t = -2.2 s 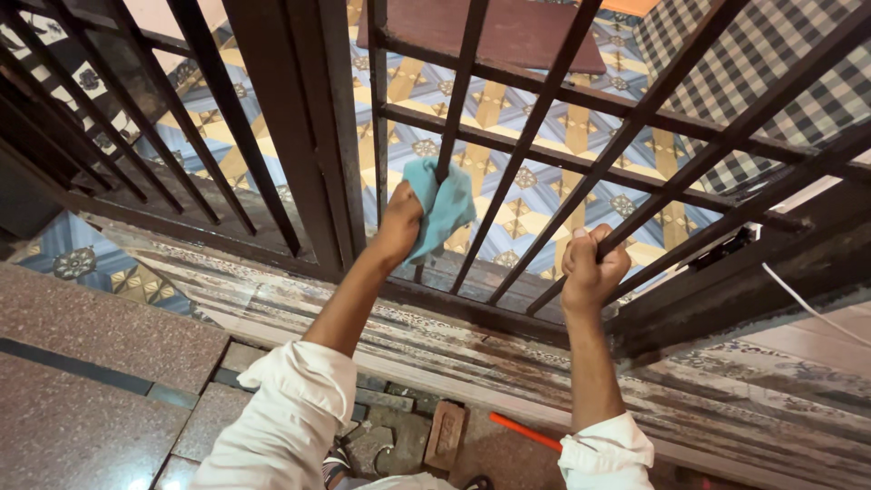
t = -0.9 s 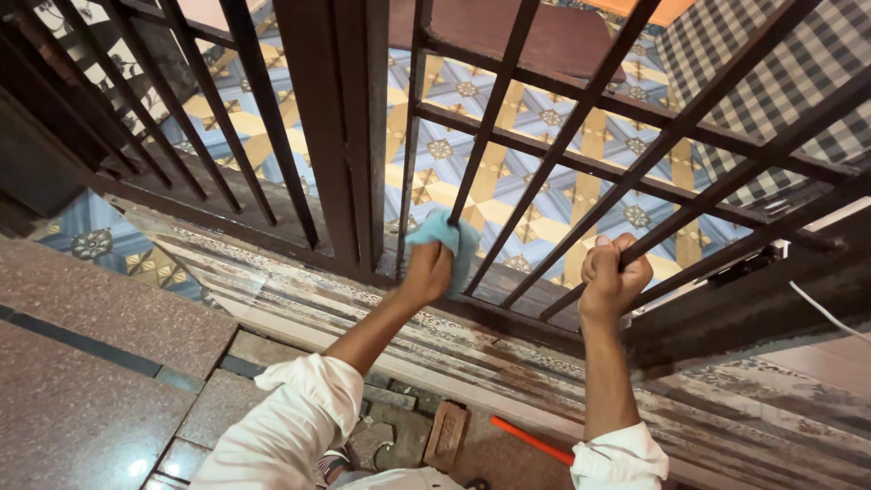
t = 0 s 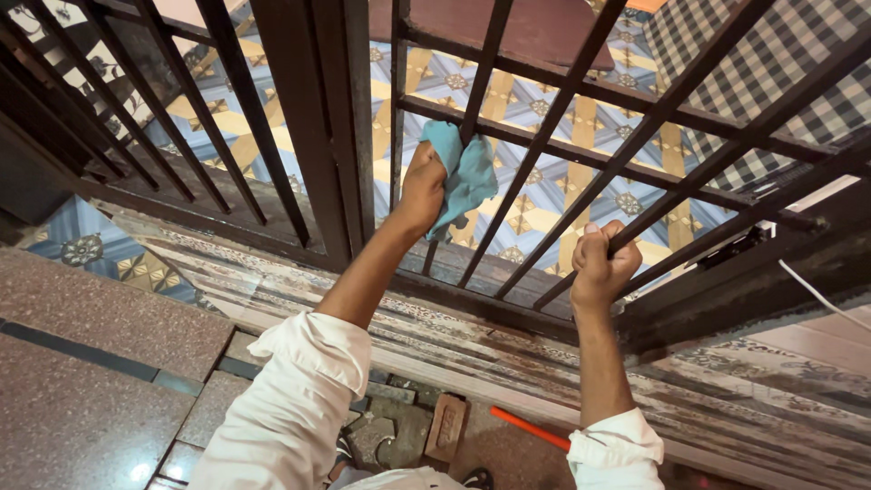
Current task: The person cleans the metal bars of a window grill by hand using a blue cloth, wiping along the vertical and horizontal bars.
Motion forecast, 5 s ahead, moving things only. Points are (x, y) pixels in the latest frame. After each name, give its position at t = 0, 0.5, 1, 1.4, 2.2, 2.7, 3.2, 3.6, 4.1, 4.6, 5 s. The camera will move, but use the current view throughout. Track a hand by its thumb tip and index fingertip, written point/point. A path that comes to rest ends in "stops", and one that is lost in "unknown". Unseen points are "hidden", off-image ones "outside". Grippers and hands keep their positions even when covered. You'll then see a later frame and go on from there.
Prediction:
blue cloth: (460, 174) (459, 176) (447, 210) (424, 237) (456, 207) (461, 181) (442, 223) (423, 250) (452, 219) (463, 178) (447, 200)
left hand: (448, 153)/(461, 155) (447, 158)/(458, 161) (447, 198)/(451, 213) (441, 242)/(449, 240) (436, 195)/(438, 202) (451, 161)/(462, 165) (441, 217)/(447, 225) (437, 255)/(445, 250) (437, 212)/(438, 213) (447, 158)/(461, 164) (446, 200)/(462, 197)

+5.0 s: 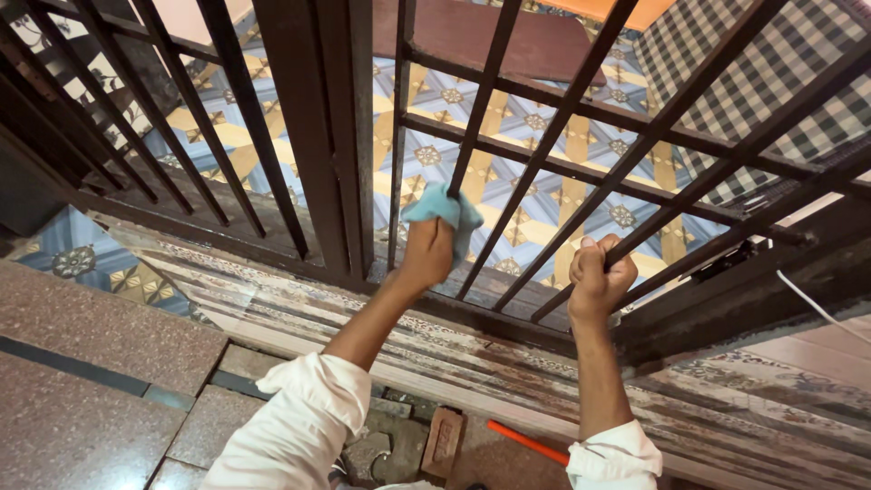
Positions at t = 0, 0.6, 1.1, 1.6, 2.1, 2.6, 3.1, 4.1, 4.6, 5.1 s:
blue cloth: (446, 212) (416, 275) (462, 200) (452, 198) (418, 266) (448, 219) (460, 190) (421, 242) (416, 274) (404, 270)
left hand: (446, 213)/(461, 209) (437, 272)/(442, 267) (439, 184)/(452, 189) (447, 185)/(455, 201) (433, 270)/(437, 268) (434, 218)/(449, 209) (448, 174)/(459, 184) (455, 240)/(455, 235) (439, 270)/(444, 269) (359, 282)/(390, 263)

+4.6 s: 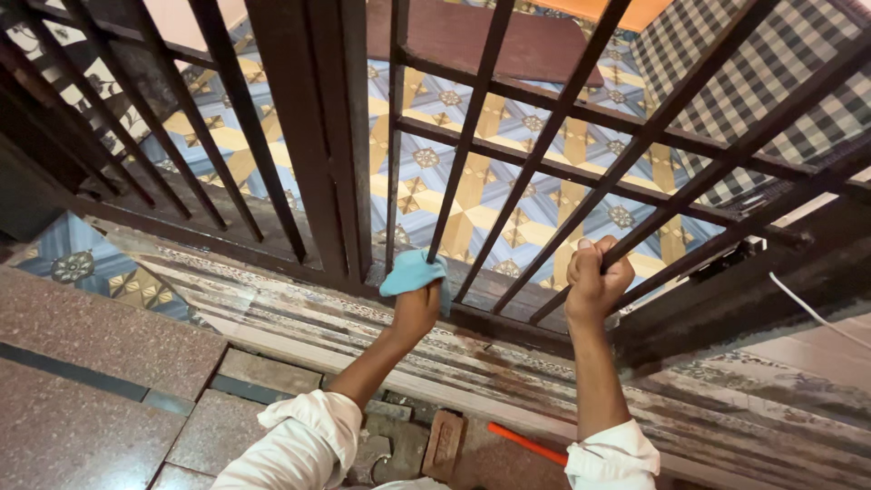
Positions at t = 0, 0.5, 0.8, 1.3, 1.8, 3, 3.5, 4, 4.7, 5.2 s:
blue cloth: (415, 275) (403, 271) (335, 293) (399, 278) (393, 267) (394, 291) (395, 278) (397, 266) (391, 281) (391, 283)
left hand: (438, 271)/(443, 270) (358, 283)/(389, 264) (351, 307)/(321, 299) (405, 309)/(407, 283) (407, 300)/(409, 276) (410, 315)/(411, 289) (406, 315)/(411, 287) (409, 304)/(411, 278) (402, 320)/(409, 287) (400, 321)/(407, 290)

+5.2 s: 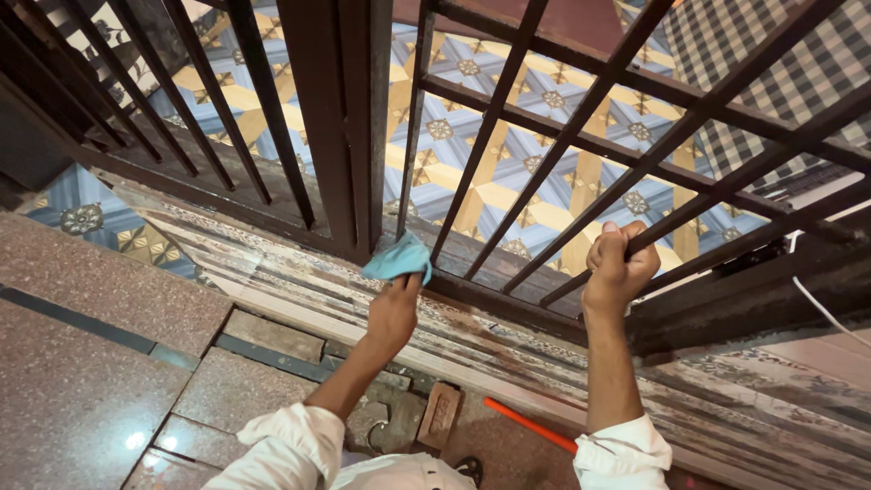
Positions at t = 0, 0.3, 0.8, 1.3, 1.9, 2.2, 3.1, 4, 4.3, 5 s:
blue cloth: (400, 259) (403, 256) (449, 232) (402, 279) (410, 251) (477, 279) (566, 328) (412, 237) (419, 236) (565, 293)
left hand: (407, 297)/(416, 267) (419, 294)/(419, 257) (450, 257)/(455, 212) (417, 326)/(402, 294) (416, 291)/(420, 268) (466, 330)/(481, 292) (583, 355)/(589, 347) (438, 305)/(427, 257) (461, 307)/(436, 259) (572, 353)/(577, 330)

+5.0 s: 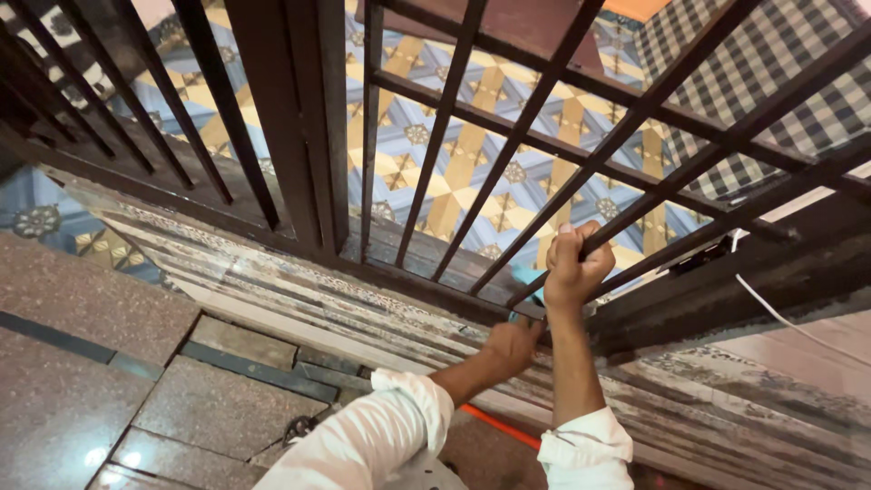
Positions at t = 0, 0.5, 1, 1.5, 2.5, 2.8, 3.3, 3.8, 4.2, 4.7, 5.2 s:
blue cloth: (528, 289) (441, 270) (399, 258) (404, 282) (401, 221) (403, 213) (449, 181) (448, 177) (434, 223) (411, 252) (419, 192)
left hand: (535, 347)/(540, 324) (435, 324)/(454, 291) (404, 306)/(411, 279) (392, 290)/(403, 284) (398, 248)/(403, 247) (399, 234)/(398, 225) (433, 153)/(436, 148) (436, 140)/(443, 148) (420, 193)/(427, 198) (410, 248)/(408, 241) (431, 192)/(427, 181)

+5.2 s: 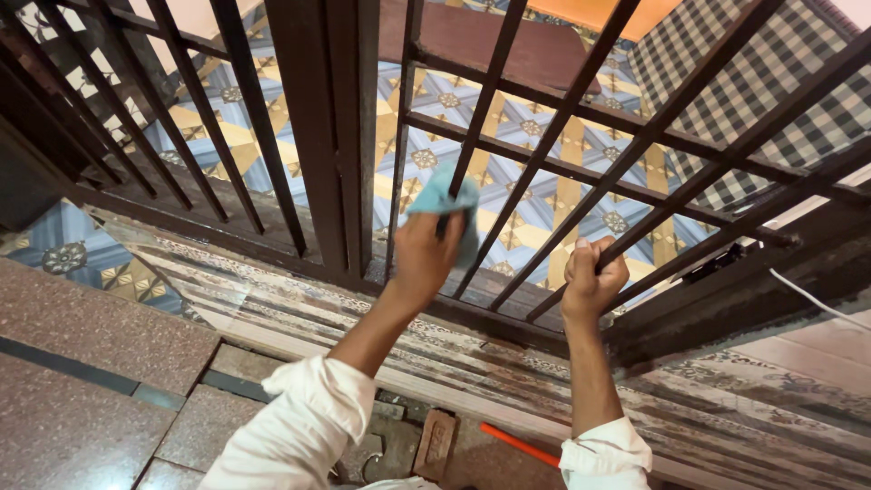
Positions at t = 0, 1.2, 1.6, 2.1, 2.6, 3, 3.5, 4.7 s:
blue cloth: (448, 211) (428, 252) (424, 278) (467, 203) (458, 209) (446, 251) (418, 280) (443, 251)
left hand: (459, 210)/(455, 200) (441, 255)/(436, 249) (429, 278)/(427, 272) (454, 187)/(465, 178) (454, 182)/(461, 188) (441, 236)/(449, 230) (426, 283)/(428, 275) (447, 241)/(443, 236)

